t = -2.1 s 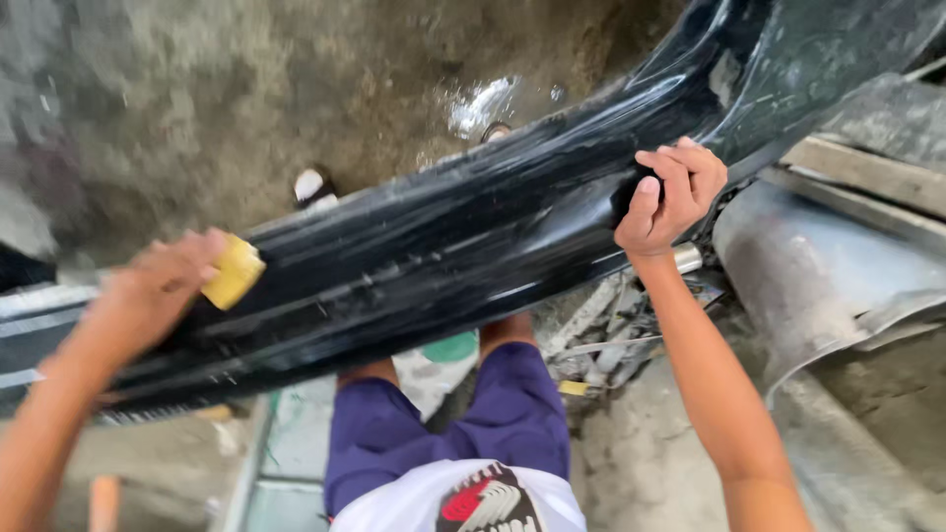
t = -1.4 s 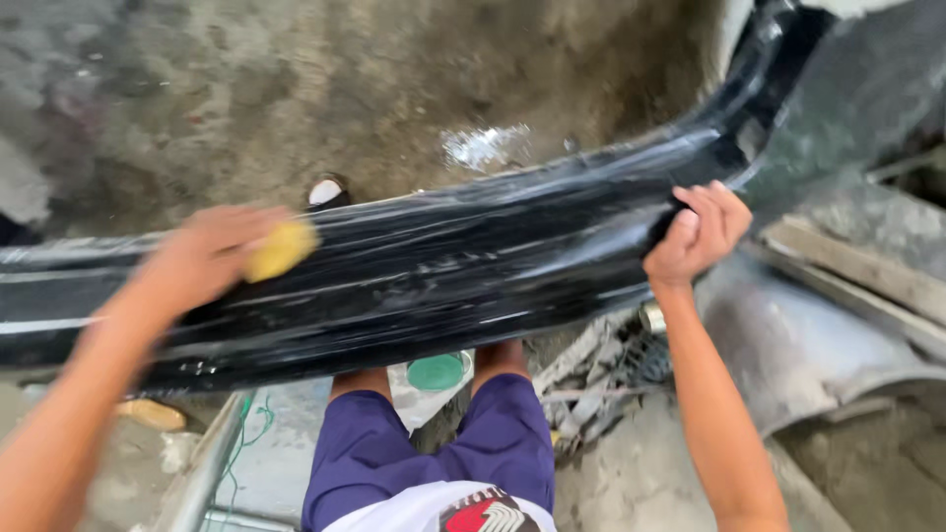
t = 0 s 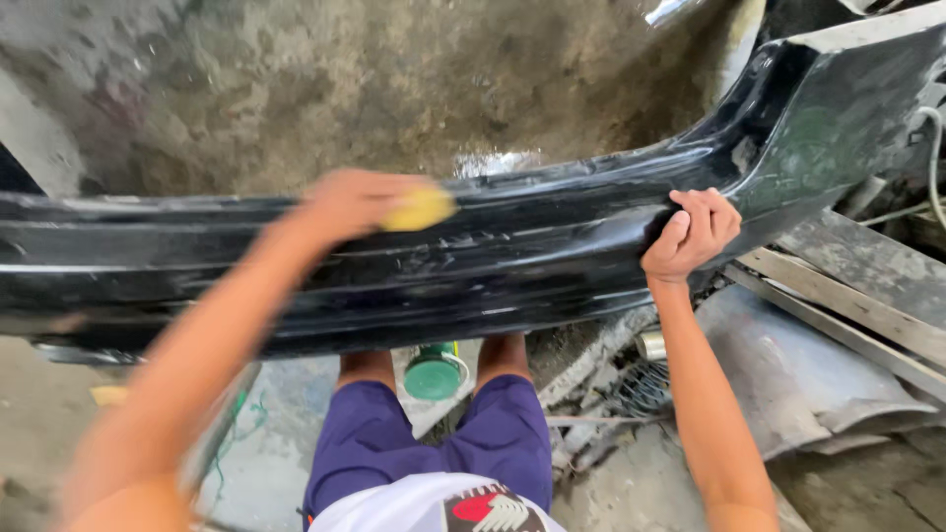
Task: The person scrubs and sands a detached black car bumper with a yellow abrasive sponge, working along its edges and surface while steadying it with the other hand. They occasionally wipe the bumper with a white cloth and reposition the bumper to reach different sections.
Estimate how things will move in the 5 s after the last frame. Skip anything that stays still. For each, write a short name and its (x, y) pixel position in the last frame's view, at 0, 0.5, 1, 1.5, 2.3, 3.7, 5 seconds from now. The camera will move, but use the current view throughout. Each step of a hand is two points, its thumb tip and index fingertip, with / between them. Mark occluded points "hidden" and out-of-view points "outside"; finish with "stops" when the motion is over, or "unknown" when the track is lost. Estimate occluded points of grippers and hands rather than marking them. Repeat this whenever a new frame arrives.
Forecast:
yellow abrasive sponge: (415, 207) (308, 212) (494, 195) (575, 192) (330, 223) (448, 217) (420, 219)
black car bumper: (436, 263) (483, 245) (482, 244) (488, 252) (432, 273) (434, 273) (468, 258)
left hand: (404, 206)/(419, 189) (299, 212)/(317, 191) (483, 192)/(508, 161) (567, 185)/(585, 169) (318, 216)/(321, 199) (441, 208)/(449, 200) (457, 189)/(430, 193)
right hand: (676, 214)/(673, 196) (674, 212)/(673, 195) (659, 205)/(655, 189) (670, 212)/(666, 197) (533, 200)/(545, 183) (633, 219)/(639, 205) (634, 224)/(637, 207)

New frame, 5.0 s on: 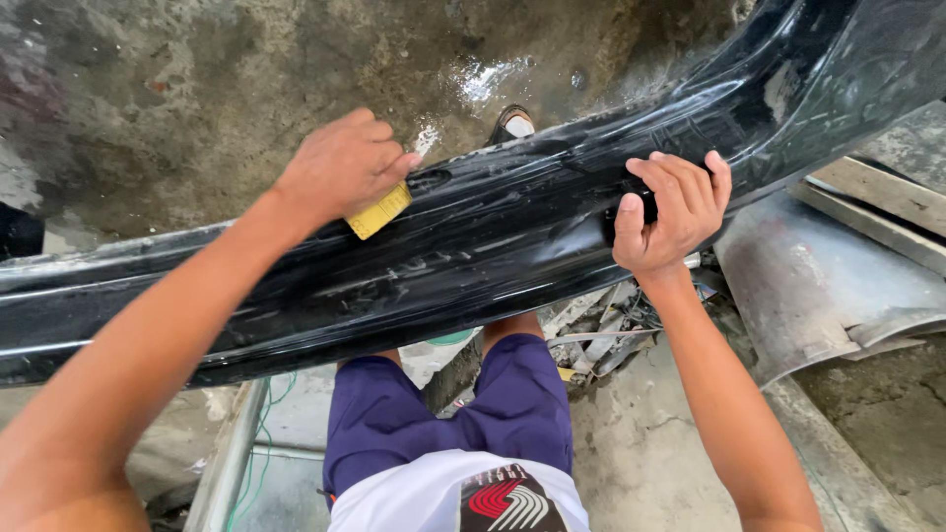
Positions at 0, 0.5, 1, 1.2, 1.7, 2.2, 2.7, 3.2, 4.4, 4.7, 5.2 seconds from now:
yellow abrasive sponge: (378, 208) (383, 214) (328, 223) (451, 175) (449, 198) (432, 194) (437, 197) (386, 206) (487, 171) (354, 215) (353, 205)
black car bumper: (436, 254) (434, 250) (423, 258) (423, 254) (421, 255) (412, 260) (408, 262) (409, 251) (401, 261) (397, 260) (408, 246)
left hand: (414, 165)/(384, 172) (419, 145)/(391, 161) (363, 152)/(341, 168) (486, 125)/(457, 139) (482, 146)/(452, 154) (465, 141)/(442, 150) (467, 146)/(444, 151) (419, 147)/(389, 161) (526, 125)/(495, 132) (395, 156)/(368, 173) (392, 146)/(367, 161)
right hand: (631, 191)/(636, 162) (631, 189)/(632, 163) (626, 191)/(627, 167) (622, 185)/(626, 161) (616, 183)/(619, 157) (610, 182)/(614, 158) (608, 179)/(612, 155) (614, 179)/(615, 152) (601, 178)/(604, 152) (587, 170)/(592, 146) (584, 171)/(588, 144)

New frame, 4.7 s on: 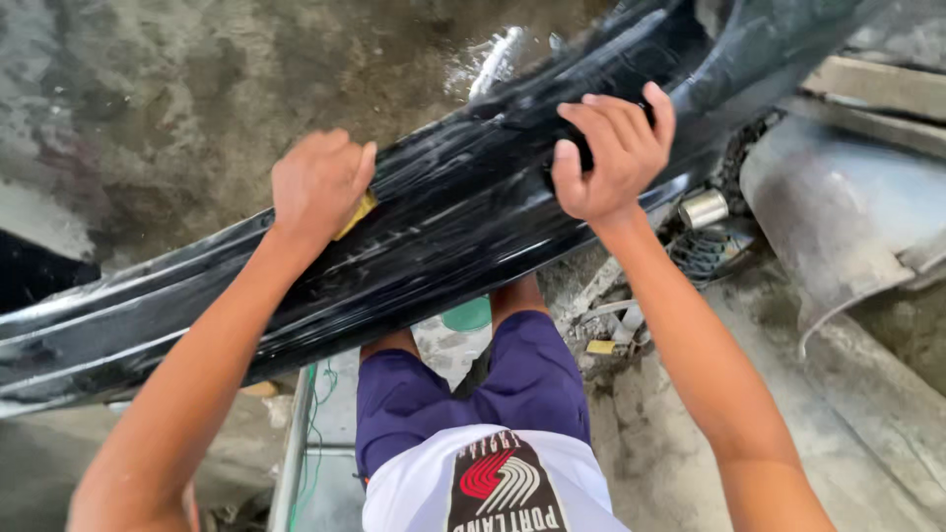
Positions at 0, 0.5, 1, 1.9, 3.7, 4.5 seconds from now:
yellow abrasive sponge: (355, 214) (354, 206) (371, 192) (392, 168) hidden (369, 140)
black car bumper: (392, 248) (399, 233) (396, 232) (398, 227) hidden (339, 275)
left hand: (383, 152)/(362, 173) (380, 144)/(361, 162) (394, 120)/(384, 134) (406, 102)/(395, 128) unknown
right hand: (561, 129)/(565, 105) (558, 131)/(561, 104) (550, 132)/(556, 105) (567, 125)/(570, 96) (451, 258)/(455, 239) (515, 328)/(543, 290)

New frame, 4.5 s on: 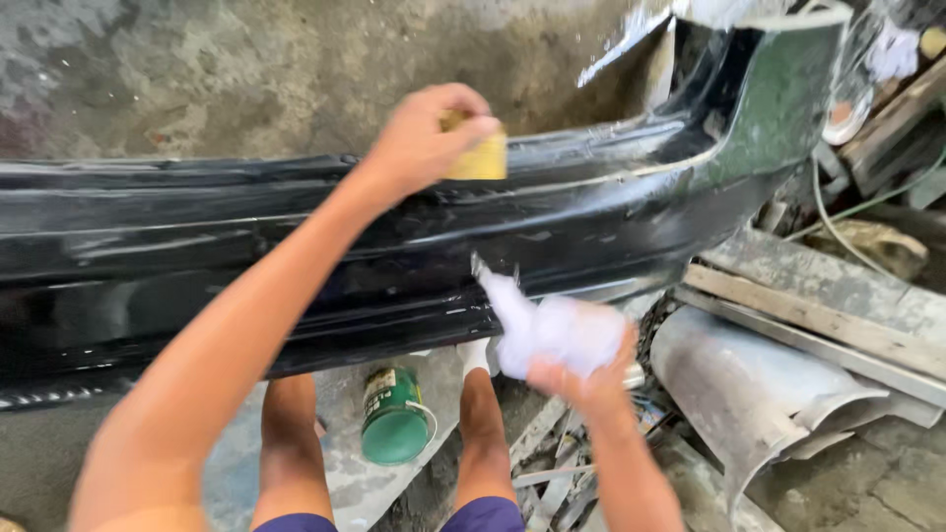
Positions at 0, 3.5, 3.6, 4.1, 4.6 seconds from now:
yellow abrasive sponge: (473, 151) (476, 147) (472, 147) (414, 183) (372, 224)
black car bumper: (384, 263) (389, 255) (392, 260) (390, 271) (407, 253)
left hand: (497, 126)/(487, 120) (471, 143)/(467, 131) (470, 141)/(471, 123) (424, 182)/(412, 159) (382, 226)/(357, 205)
right hand: (535, 356)/(563, 325) (391, 385)/(401, 351) (448, 372)/(443, 365) (625, 192)/(628, 170) (606, 216)/(599, 202)

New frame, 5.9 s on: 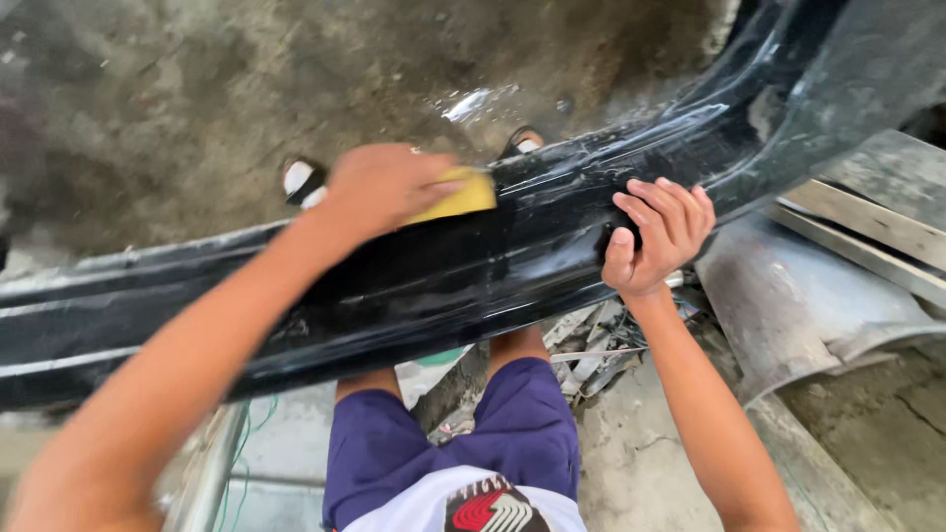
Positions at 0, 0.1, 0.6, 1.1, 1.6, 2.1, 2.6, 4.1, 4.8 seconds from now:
yellow abrasive sponge: (455, 194) (360, 228) (362, 229) (390, 227) (424, 204) (460, 188) (505, 175) (368, 216) (461, 186)
black car bumper: (406, 284) (410, 276) (402, 278) (415, 276) (421, 273) (427, 270) (411, 280) (380, 289) (385, 280)
left hand: (457, 187)/(441, 177) (369, 218)/(354, 209) (369, 224)/(357, 212) (397, 214)/(379, 207) (422, 199)/(406, 198) (446, 195)/(436, 191) (482, 178)/(471, 170) (384, 188)/(356, 190) (479, 156)/(453, 158)
right hand: (624, 223)/(620, 196) (622, 224)/(618, 197) (616, 225)/(611, 197) (612, 232)/(608, 203) (598, 233)/(596, 205) (595, 239)/(592, 210) (605, 236)/(601, 207) (628, 208)/(621, 184) (623, 207)/(619, 183)

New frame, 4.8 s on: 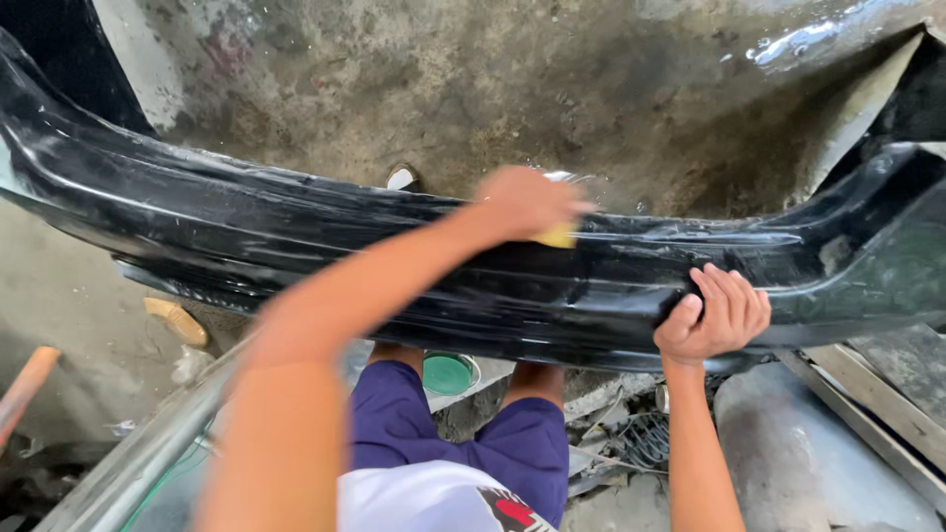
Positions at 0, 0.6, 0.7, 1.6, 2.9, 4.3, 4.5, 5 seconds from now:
yellow abrasive sponge: (554, 232) (613, 240) (596, 233) (631, 234) (661, 234) (456, 205) (627, 229) (404, 198)
black car bumper: (466, 281) (505, 289) (499, 289) (523, 284) (519, 282) (476, 276) (491, 281) (473, 276)
left hand: (581, 213)/(556, 208) (608, 219)/(598, 214) (596, 218)/(605, 216) (629, 227)/(628, 216) (677, 208)/(654, 206) (467, 181)/(451, 187) (646, 210)/(634, 208) (426, 175)/(431, 160)
right hand: (693, 294)/(695, 275) (679, 295)/(682, 273) (677, 292)/(680, 270) (670, 294)/(678, 281) (687, 294)/(695, 293) (718, 290)/(727, 287) stops

